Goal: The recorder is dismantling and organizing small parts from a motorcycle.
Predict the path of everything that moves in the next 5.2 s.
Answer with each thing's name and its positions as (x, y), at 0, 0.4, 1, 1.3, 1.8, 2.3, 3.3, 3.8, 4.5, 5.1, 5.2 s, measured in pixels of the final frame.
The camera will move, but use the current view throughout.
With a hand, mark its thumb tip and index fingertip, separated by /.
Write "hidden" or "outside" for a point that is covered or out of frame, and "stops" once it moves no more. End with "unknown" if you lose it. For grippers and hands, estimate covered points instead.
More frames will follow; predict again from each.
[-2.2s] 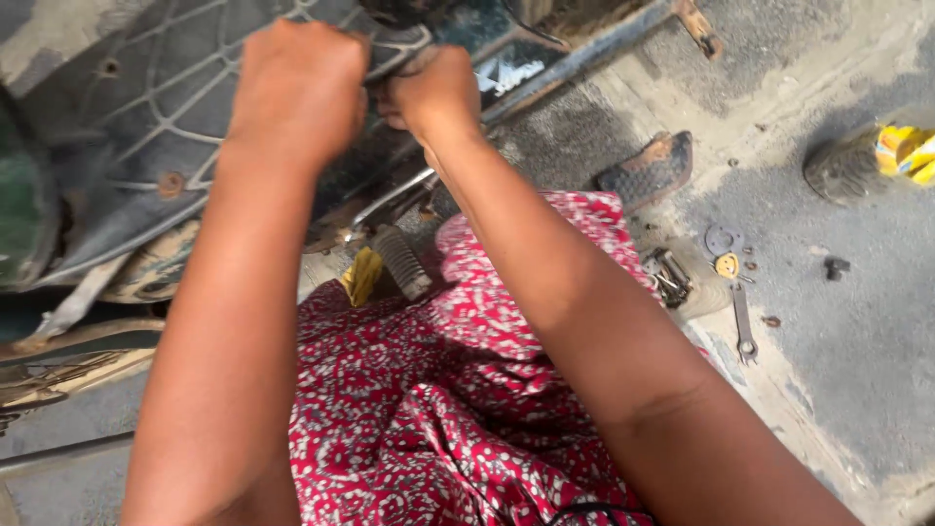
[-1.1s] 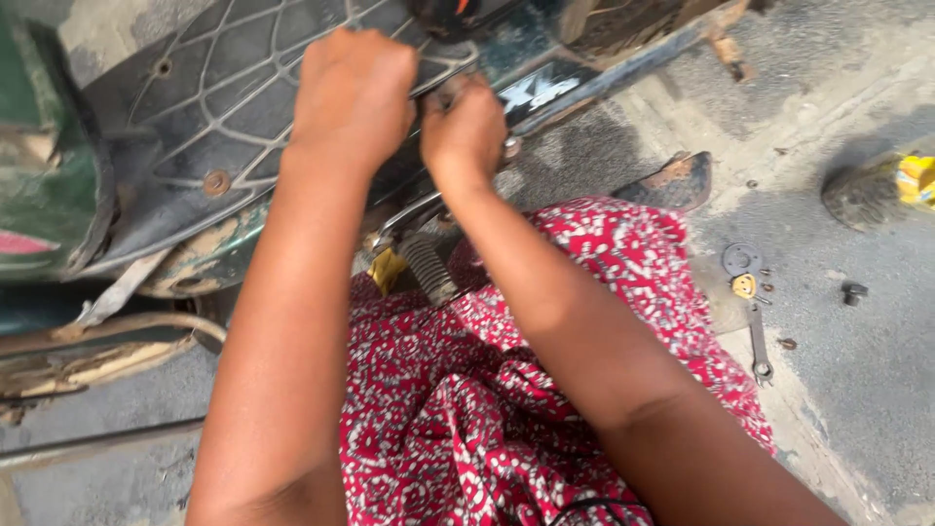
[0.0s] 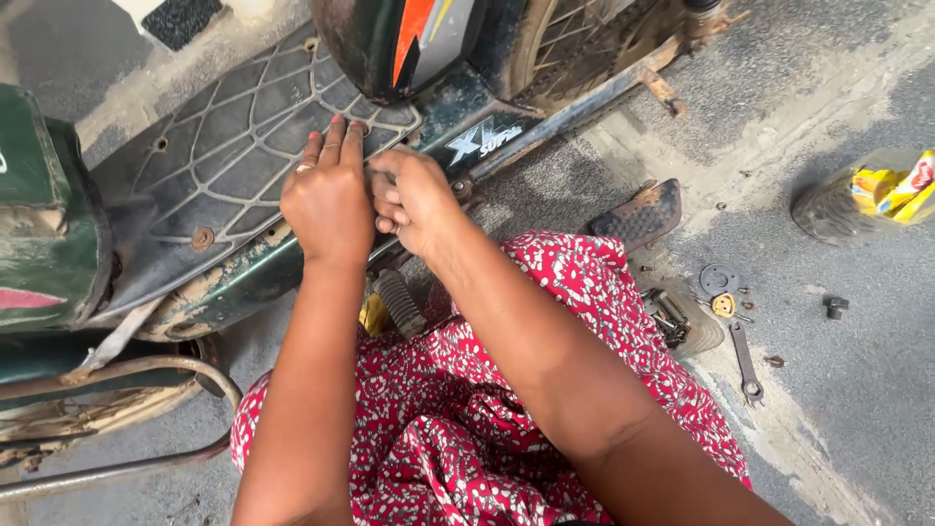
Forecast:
left hand: (352, 159)/(349, 123) (361, 156)/(365, 130) (378, 174)/(372, 134) (381, 173)/(376, 131) (384, 173)/(376, 139) (381, 170)/(377, 139) (377, 179)/(376, 136) (389, 189)/(383, 159) (364, 225)/(363, 224) (362, 230)/(354, 248) (361, 232)/(351, 251)
right hand: (377, 156)/(383, 169) (394, 169)/(401, 171) (391, 167)/(395, 155) (395, 167)/(409, 166) (388, 164)/(400, 164) (385, 161)/(395, 156) (416, 174)/(426, 166) (718, 343)/(717, 334) (717, 342)/(728, 333) (763, 312)/(754, 313) (742, 308)/(739, 306)

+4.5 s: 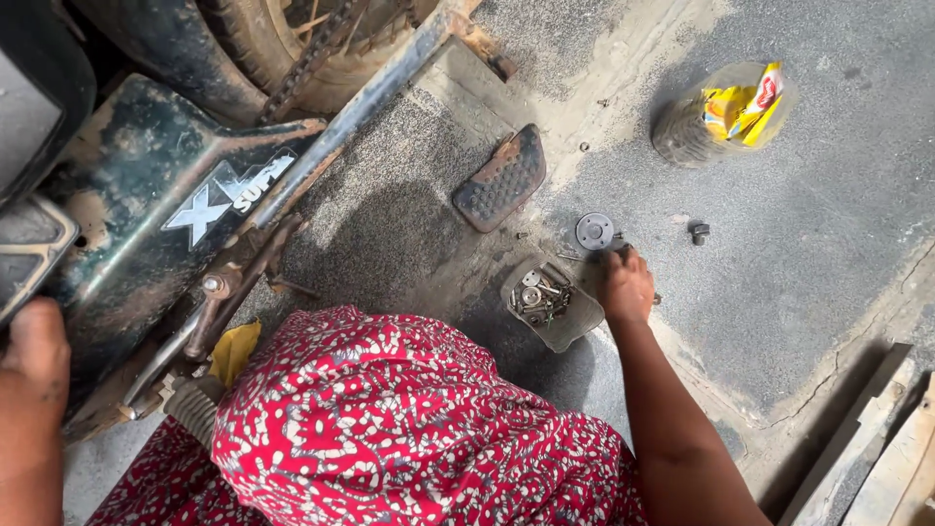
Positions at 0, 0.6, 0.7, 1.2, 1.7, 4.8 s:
left hand: (39, 313)/(44, 305) (52, 312)/(61, 335) (50, 317)/(59, 341) (41, 339)/(47, 357) (53, 342)/(56, 356) (63, 322)/(73, 339)
right hand: (598, 266)/(607, 252) (638, 238)/(629, 237) (616, 245)/(613, 242) (543, 293)/(547, 296) (570, 307)/(547, 297) (535, 292)/(539, 294)

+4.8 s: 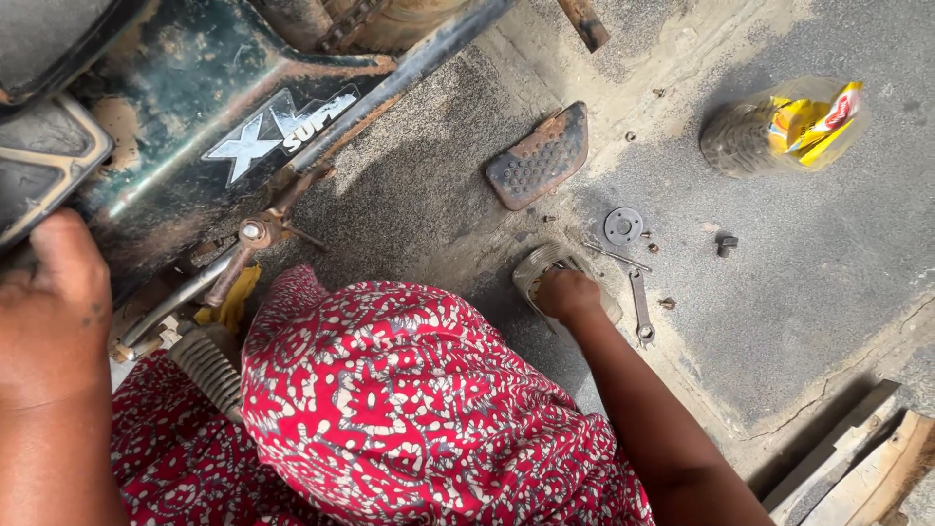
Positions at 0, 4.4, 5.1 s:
clear plastic tub of bolts: (555, 282) (582, 266) (583, 285)
right hand: (548, 288)/(551, 290) (572, 274)/(574, 270) (544, 293)/(540, 288)

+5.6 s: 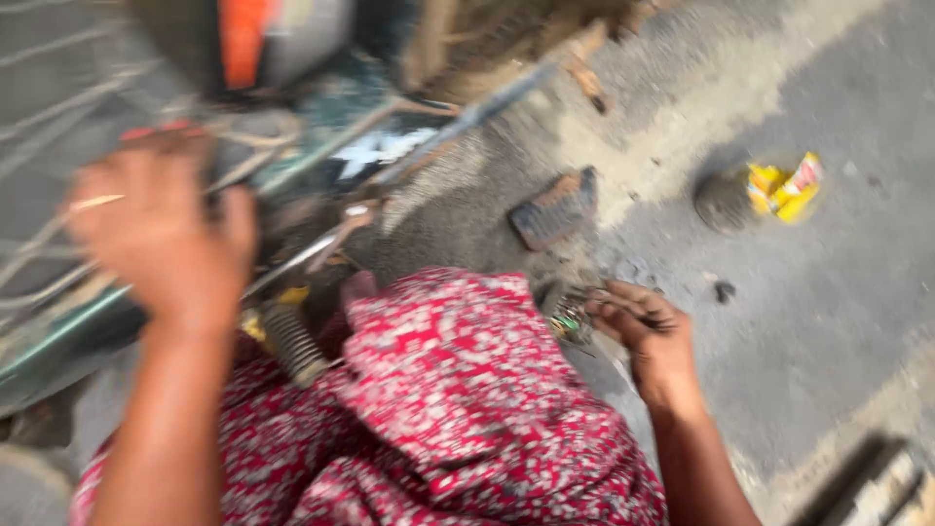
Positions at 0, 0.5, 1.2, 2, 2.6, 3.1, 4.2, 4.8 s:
small metal ring washer: hidden (541, 223) (551, 233) hidden hidden (651, 289) (664, 271) (683, 236)
left hand: (230, 214)/(197, 161) (228, 169)/(206, 106) (235, 180)/(208, 103) (226, 181)/(203, 105) (228, 184)/(206, 107) (230, 180)/(212, 108) (227, 169)/(213, 110) (229, 170)/(216, 114)
right hand: (613, 311)/(611, 288) (575, 238)/(568, 194) (577, 248)/(572, 204) (598, 285)/(599, 289) (636, 328)/(640, 362) (665, 295)/(669, 281) (664, 271)/(668, 254) (696, 268)/(687, 226)

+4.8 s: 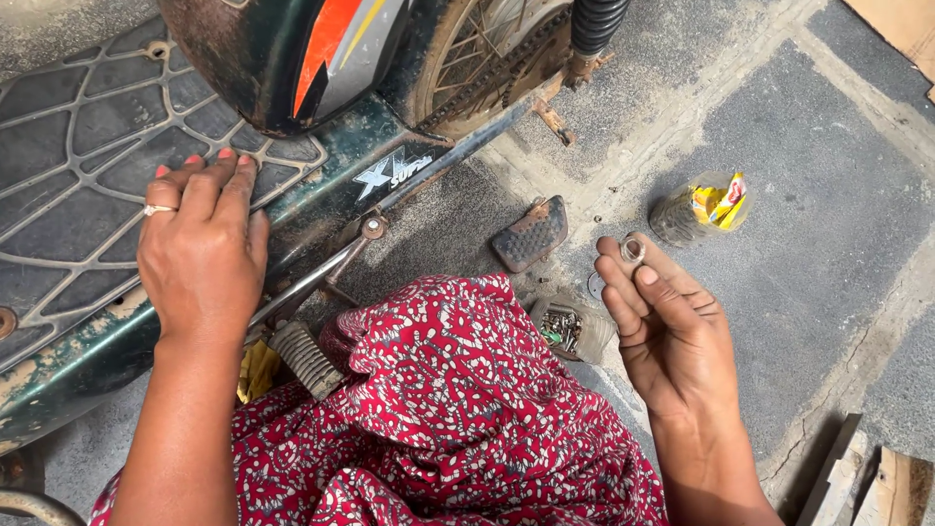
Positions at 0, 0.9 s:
left hand: (254, 217)/(248, 172) (239, 243)/(245, 189)
right hand: (646, 274)/(636, 242) (644, 314)/(629, 297)

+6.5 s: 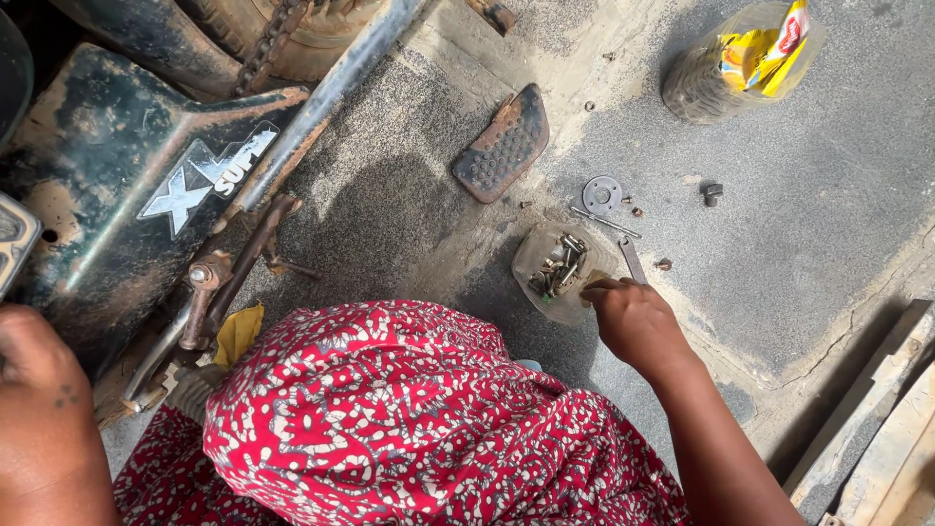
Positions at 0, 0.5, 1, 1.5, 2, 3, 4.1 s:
right hand: (610, 298)/(586, 295) (609, 303)/(593, 297) (566, 282)/(560, 283) (561, 283)/(562, 277) (564, 283)/(564, 277) (567, 287)/(565, 285) (613, 279)/(593, 259)

